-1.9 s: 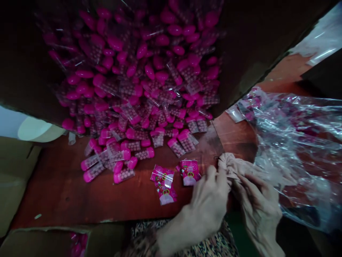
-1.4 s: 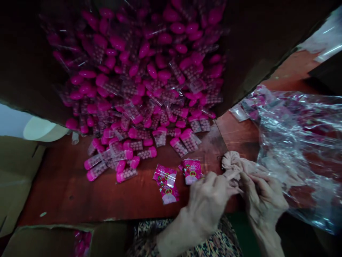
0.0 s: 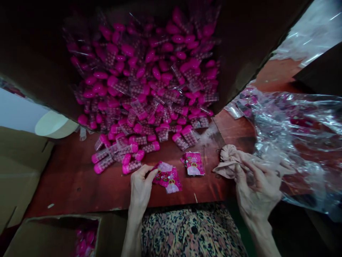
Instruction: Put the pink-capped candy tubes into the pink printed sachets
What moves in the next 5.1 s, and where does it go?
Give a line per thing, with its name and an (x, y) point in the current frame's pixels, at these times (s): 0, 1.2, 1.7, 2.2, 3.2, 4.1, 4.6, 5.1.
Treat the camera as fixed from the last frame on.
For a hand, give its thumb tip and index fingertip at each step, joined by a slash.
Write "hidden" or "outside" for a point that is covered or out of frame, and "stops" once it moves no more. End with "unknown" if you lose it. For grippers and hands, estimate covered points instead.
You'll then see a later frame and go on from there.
pink printed sachet: (163, 173) (171, 179) (173, 176) (172, 185) (170, 167) (152, 171) (100, 160) (125, 160)
left hand: (157, 169)/(159, 171) (163, 162)/(163, 162) (173, 171)/(172, 173) (175, 173)/(176, 182) (175, 166)/(175, 161) (149, 163)/(147, 164) (107, 155)/(102, 155) (128, 155)/(125, 152)
right hand: (239, 165)/(243, 159) (182, 180)/(183, 183) (180, 182)/(184, 182) (180, 171)/(178, 179) (181, 163)/(177, 165) (164, 153)/(162, 153) (125, 168)/(120, 149) (151, 156)/(148, 139)

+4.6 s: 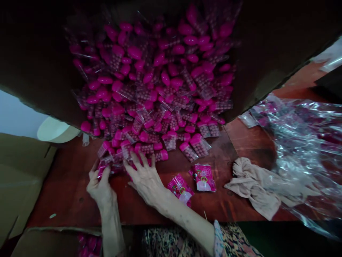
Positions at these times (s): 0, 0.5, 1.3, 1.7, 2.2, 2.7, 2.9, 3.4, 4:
pink printed sachet: (103, 171) (129, 172) (136, 174) (141, 173) (145, 171) (144, 171) (147, 171) (148, 171) (153, 171)
pink-capped candy tube: hidden (158, 164) (160, 165) (167, 169) (165, 169) (169, 171) (173, 169) (172, 172) (172, 175)
left hand: (110, 167)/(104, 166) (133, 167)/(129, 164) (132, 171)/(129, 169) (138, 168)/(135, 167) (143, 167)/(139, 168) (141, 167)/(138, 166) (143, 167)/(140, 166) (147, 167)/(144, 166) (155, 165)/(153, 164)
right hand: (129, 181)/(124, 160) (156, 168)/(154, 149) (156, 167)/(157, 165) (172, 165)/(173, 164) (164, 161)/(169, 147) (169, 173)/(174, 167) (172, 171)/(174, 169) (167, 177)/(171, 176) (168, 178)/(170, 178)

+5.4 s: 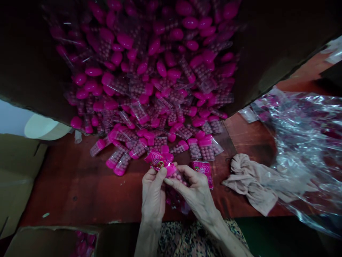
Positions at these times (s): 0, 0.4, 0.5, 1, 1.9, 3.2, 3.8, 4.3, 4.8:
pink printed sachet: (159, 161) (153, 158) (153, 159) (152, 159) (152, 172) (158, 171) (157, 173) (158, 177) (160, 183)
pink-capped candy tube: (174, 173) (166, 173) (166, 173) (163, 172) (159, 180) (163, 176) (161, 177) (160, 179) (160, 184)
left hand: (167, 165)/(168, 164) (159, 163)/(162, 160) (160, 163)/(163, 161) (158, 164)/(163, 163) (157, 171)/(165, 171) (167, 173)/(170, 170) (163, 176)/(166, 166) (167, 185)/(167, 171) (173, 187)/(170, 175)
right hand: (167, 178)/(169, 173) (169, 181)/(167, 180) (169, 179)/(167, 181) (167, 180)/(164, 182) (161, 185)/(162, 185) (166, 182)/(166, 182) (165, 187)/(167, 189) (168, 185)/(165, 188) (169, 184)/(163, 183)

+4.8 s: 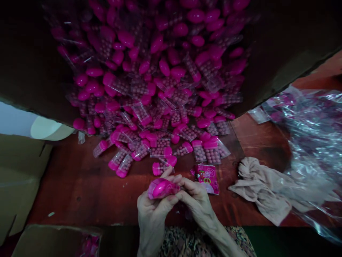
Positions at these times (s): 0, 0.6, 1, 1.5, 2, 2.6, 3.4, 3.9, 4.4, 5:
pink printed sachet: (163, 188) (157, 183) (157, 182) (156, 182) (162, 185) (161, 180) hidden hidden hidden hidden
pink printed sachet: hidden hidden hidden hidden hidden hidden (190, 204) (190, 204) (192, 195) (184, 196)
pink-capped candy tube: (163, 189) (159, 187) (159, 185) (157, 184) (163, 186) (162, 182) hidden hidden hidden hidden
left hand: (177, 193)/(173, 180) (154, 177)/(165, 174) (158, 178)/(168, 174) (150, 181)/(161, 169) (162, 183)/(171, 177) (155, 178)/(165, 169) unknown
right hand: (172, 190)/(166, 188) (165, 194)/(164, 203) (167, 192)/(161, 187) (167, 190)/(160, 191) (170, 199)/(165, 184) (168, 189)/(164, 199) (225, 194)/(222, 182) (244, 185)/(246, 177) stops

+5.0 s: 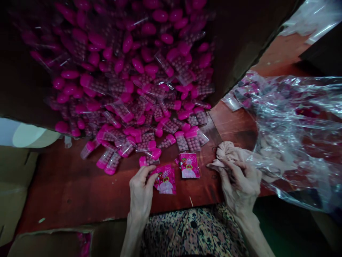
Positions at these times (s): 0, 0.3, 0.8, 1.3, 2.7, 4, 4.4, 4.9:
pink printed sachet: (164, 181) (157, 181) (158, 180) (138, 189) (148, 181) (118, 178) (117, 177) (104, 177)
pink printed sachet: (170, 177) (170, 177) (166, 175) (164, 181) (154, 180) stops
pink-capped candy tube: hidden hidden hidden hidden hidden hidden (156, 158) (132, 184)
left hand: (156, 172)/(157, 168) (151, 172)/(153, 169) (154, 173)/(156, 170) (132, 179)/(126, 171) (152, 180)/(152, 176) (117, 173)/(119, 174) (115, 170)/(115, 173) (101, 172)/(103, 172)
right hand: (220, 165)/(222, 158) (223, 167)/(225, 159) (166, 189)/(159, 183) (178, 188)/(168, 179) (158, 178)/(156, 181) (150, 155)/(152, 148) (159, 160)/(159, 146) (132, 190)/(121, 176)

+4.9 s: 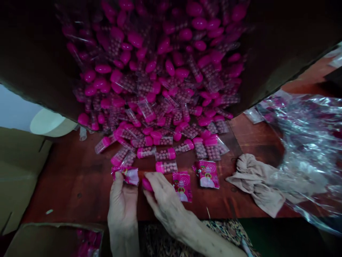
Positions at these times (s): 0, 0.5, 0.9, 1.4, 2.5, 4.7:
pink printed sachet: (126, 175) (127, 175) (126, 176) (144, 172) (161, 166) hidden
pink-capped candy tube: (151, 186) (157, 186) (160, 177) (166, 179) (171, 175) hidden
beige cloth: (258, 182) (258, 182) (258, 182) (258, 182) (258, 182) (258, 174)
left hand: (120, 169)/(122, 170) (121, 171)/(121, 172) (119, 172)/(119, 171) (140, 166)/(141, 166) (162, 168)/(155, 160) (270, 197)/(272, 177)
right hand: (150, 192)/(141, 176) (156, 188)/(146, 184) (154, 182)/(152, 179) (163, 181)/(160, 188) (168, 177)/(164, 182) (265, 185)/(256, 178)

